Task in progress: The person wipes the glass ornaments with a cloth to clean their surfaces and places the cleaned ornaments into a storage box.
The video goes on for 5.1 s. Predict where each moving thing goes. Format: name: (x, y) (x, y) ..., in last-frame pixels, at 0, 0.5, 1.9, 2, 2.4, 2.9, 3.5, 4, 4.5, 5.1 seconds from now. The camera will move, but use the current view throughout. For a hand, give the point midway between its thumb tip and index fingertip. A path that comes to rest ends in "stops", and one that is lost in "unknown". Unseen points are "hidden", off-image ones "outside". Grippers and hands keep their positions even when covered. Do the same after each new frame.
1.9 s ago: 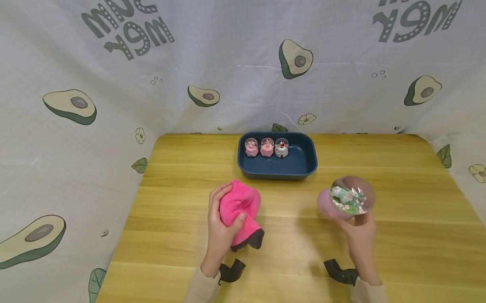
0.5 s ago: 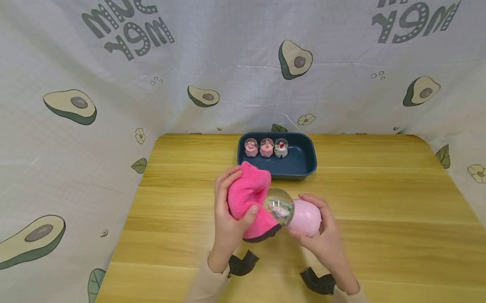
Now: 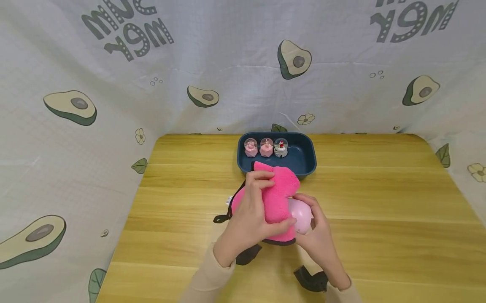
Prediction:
pink cleaning cloth: (272, 202) (274, 202) (266, 207) (265, 207) (262, 208) (264, 208) (266, 209) (267, 202) stops
large snow globe with pink base: (287, 212) (292, 210) (283, 214) (281, 214) (277, 217) (280, 212) (281, 215) (284, 206) (280, 213) (282, 210)
left hand: (293, 202) (295, 206) (285, 215) (284, 215) (278, 214) (281, 214) stops

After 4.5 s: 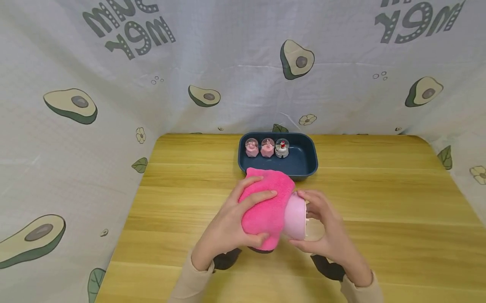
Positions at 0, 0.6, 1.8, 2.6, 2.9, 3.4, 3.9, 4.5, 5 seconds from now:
large snow globe with pink base: (282, 215) (284, 211) (274, 210) (283, 215) (280, 215) (285, 216) (275, 212) (284, 216) (271, 215)
left hand: (282, 216) (284, 215) (276, 210) (284, 218) (280, 220) (285, 221) (278, 210) (284, 216) (270, 208)
right hand: (302, 217) (301, 206) (297, 214) (305, 208) (298, 216) (301, 214) (298, 215) (302, 209) (298, 220)

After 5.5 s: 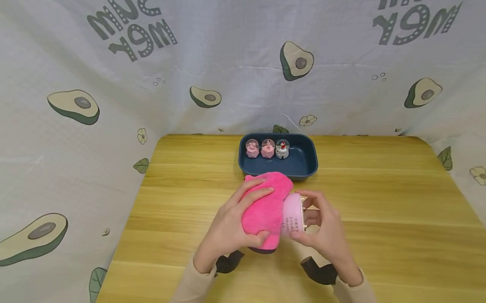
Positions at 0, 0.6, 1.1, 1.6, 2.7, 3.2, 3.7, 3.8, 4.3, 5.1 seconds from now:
pink cleaning cloth: (266, 210) (261, 207) (261, 201) (258, 200) (239, 197) (243, 201) (253, 205) (253, 205) (254, 205) (261, 206)
large snow globe with pink base: (280, 215) (276, 214) (280, 210) (283, 212) (289, 201) (306, 198) (303, 198) (300, 199) (285, 203) (283, 207)
left hand: (281, 213) (276, 209) (280, 209) (277, 205) (246, 195) (250, 198) (261, 199) (261, 199) (261, 195) (277, 212)
right hand: (302, 212) (299, 218) (300, 211) (302, 208) (306, 209) (302, 204) (321, 191) (318, 193) (303, 207) (305, 209)

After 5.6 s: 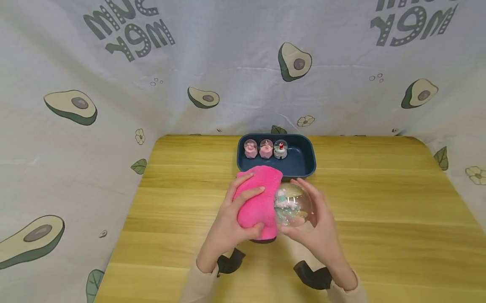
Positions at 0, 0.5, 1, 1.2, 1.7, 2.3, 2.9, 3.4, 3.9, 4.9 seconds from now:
right hand: (300, 204) (299, 217) (301, 202) (295, 209) (298, 215) (295, 207) (295, 206) (292, 207) (294, 217) (294, 217)

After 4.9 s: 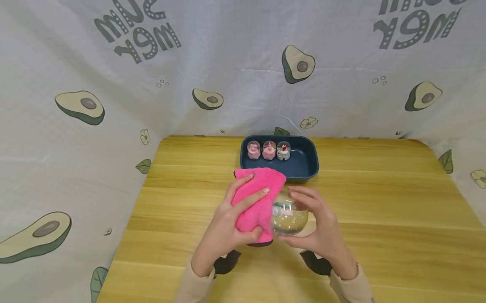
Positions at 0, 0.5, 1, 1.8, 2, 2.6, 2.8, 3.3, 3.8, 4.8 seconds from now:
left hand: (275, 211) (278, 213) (273, 211) (269, 206) (271, 209) (270, 205) (267, 205) (274, 210) (277, 209) (275, 204)
right hand: (297, 217) (296, 206) (295, 217) (291, 215) (293, 216) (293, 208) (292, 216) (296, 216) (296, 202) (301, 199)

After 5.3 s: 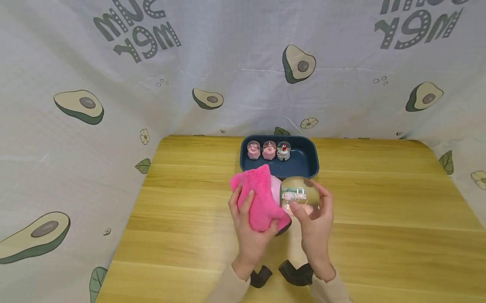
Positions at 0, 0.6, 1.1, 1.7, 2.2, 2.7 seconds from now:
pink cleaning cloth: (259, 200) (236, 201) (221, 215) (224, 242) stops
large snow globe with pink base: (289, 196) (301, 193) (303, 180) (307, 161) (302, 155) hidden
left hand: (275, 205) (254, 205) (241, 219) (246, 244) (255, 248) unknown
right hand: (312, 193) (318, 187) (317, 179) (319, 157) (315, 149) unknown

